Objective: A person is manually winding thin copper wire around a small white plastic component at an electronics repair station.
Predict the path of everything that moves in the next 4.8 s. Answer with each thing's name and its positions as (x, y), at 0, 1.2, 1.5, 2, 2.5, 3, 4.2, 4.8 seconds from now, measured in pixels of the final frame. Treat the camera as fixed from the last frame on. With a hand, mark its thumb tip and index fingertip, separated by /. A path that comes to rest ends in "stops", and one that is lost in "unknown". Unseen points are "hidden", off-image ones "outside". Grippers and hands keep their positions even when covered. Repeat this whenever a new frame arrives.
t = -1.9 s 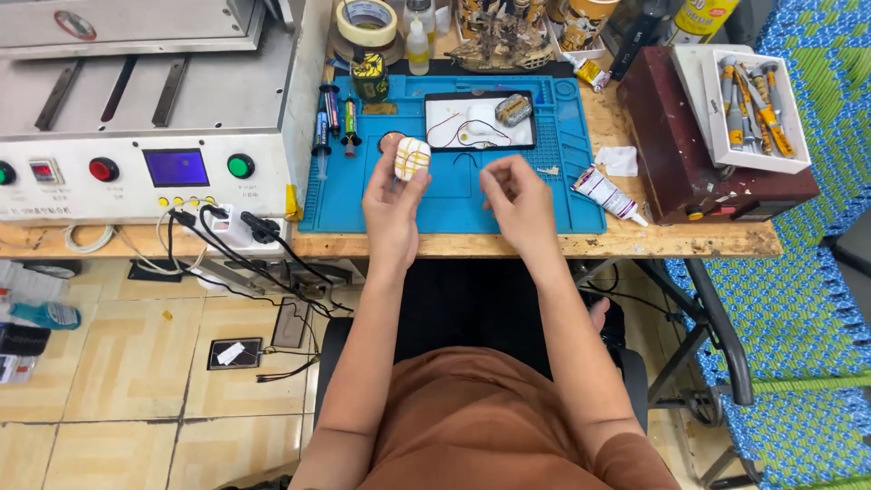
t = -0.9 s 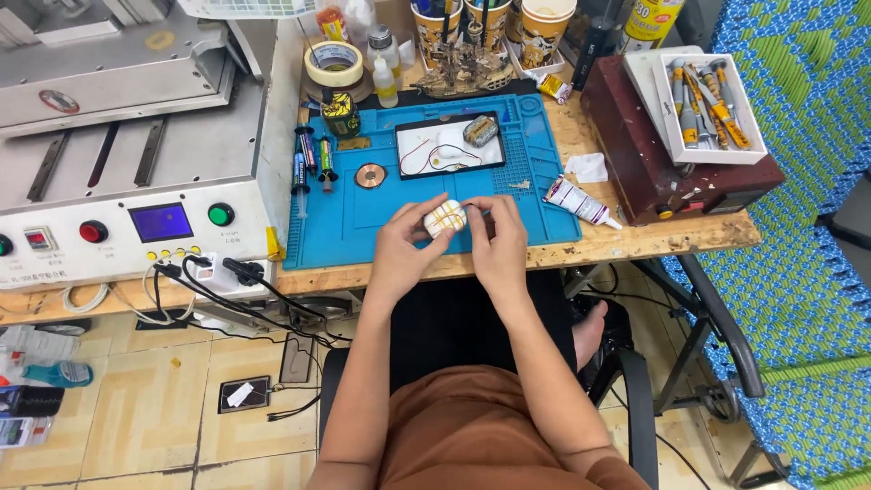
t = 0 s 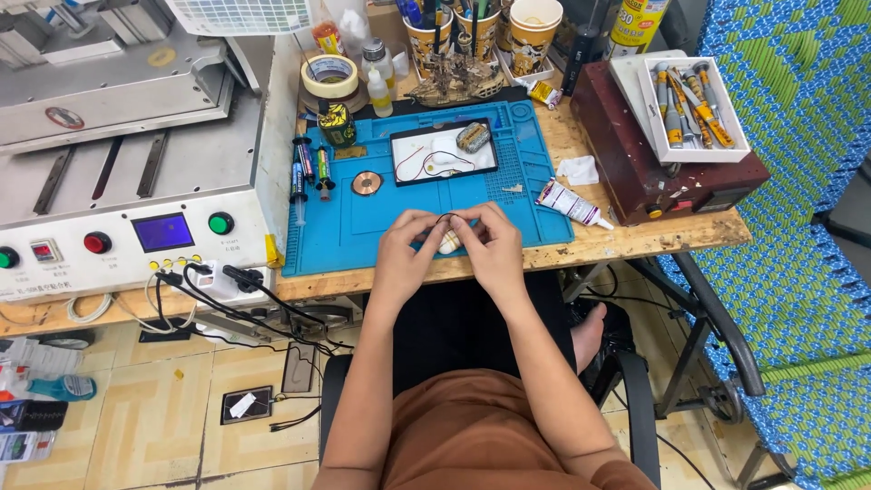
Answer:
short thin black wire: (446, 215) (447, 226) (441, 226) (430, 240) (433, 238) (434, 244) (435, 247) (439, 250)
left hand: (444, 226)/(450, 215) (450, 236)/(442, 224) (436, 228)/(434, 226) (422, 227)/(418, 231) (424, 226)/(420, 229) (424, 229)/(420, 232) (428, 237)/(425, 235) (431, 238)/(435, 236)
right hand: (456, 218)/(452, 214) (448, 231)/(448, 224) (446, 231)/(445, 225) (438, 249)/(438, 244) (442, 244)/(443, 239) (444, 256)/(445, 238) (445, 256)/(447, 252) (445, 258)/(448, 253)

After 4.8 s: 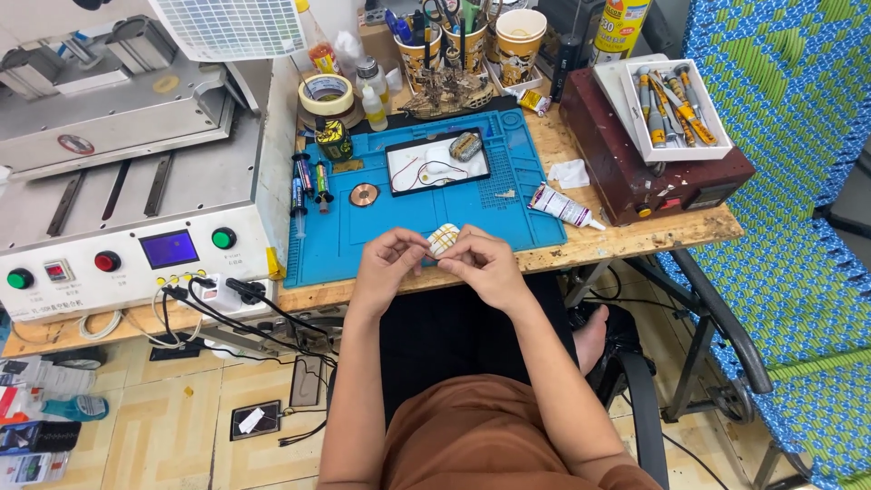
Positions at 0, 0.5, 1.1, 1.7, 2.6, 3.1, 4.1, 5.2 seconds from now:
short thin black wire: (433, 256) (437, 252) (438, 242) (428, 240) (459, 220) (445, 235) stops
left hand: (425, 244)/(428, 243) (433, 256)/(430, 252) (431, 244)/(432, 234) (414, 237)/(414, 226) (458, 263)/(442, 219) (440, 244)/(437, 231) (434, 230)/(433, 235) (441, 234)/(431, 226)
right hand: (438, 263)/(441, 258) (445, 250)/(445, 248) (443, 241)/(441, 239) (441, 241)/(439, 239) (468, 224)/(464, 219) (454, 238)/(451, 233) (461, 234)/(460, 237) (446, 243)/(446, 227)

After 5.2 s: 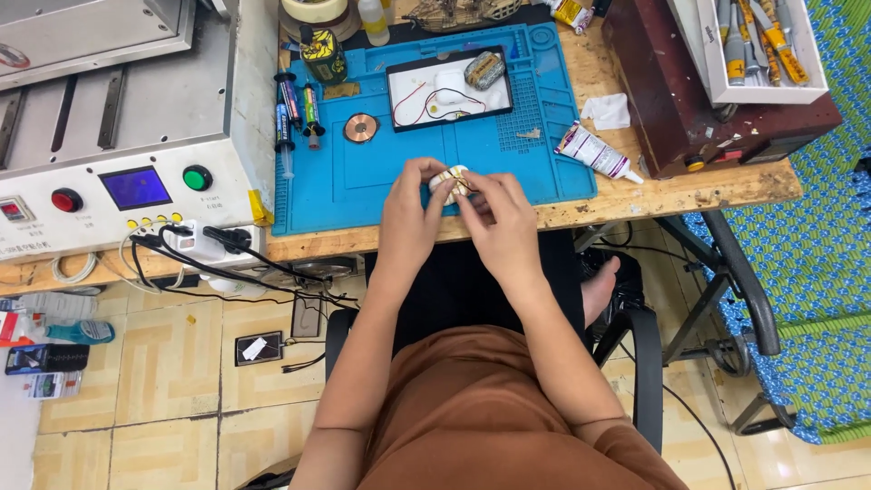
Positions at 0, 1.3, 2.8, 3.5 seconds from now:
right hand: (459, 193)/(461, 175) (453, 178)/(446, 171) (468, 176)/(462, 181) (459, 191)/(450, 182)

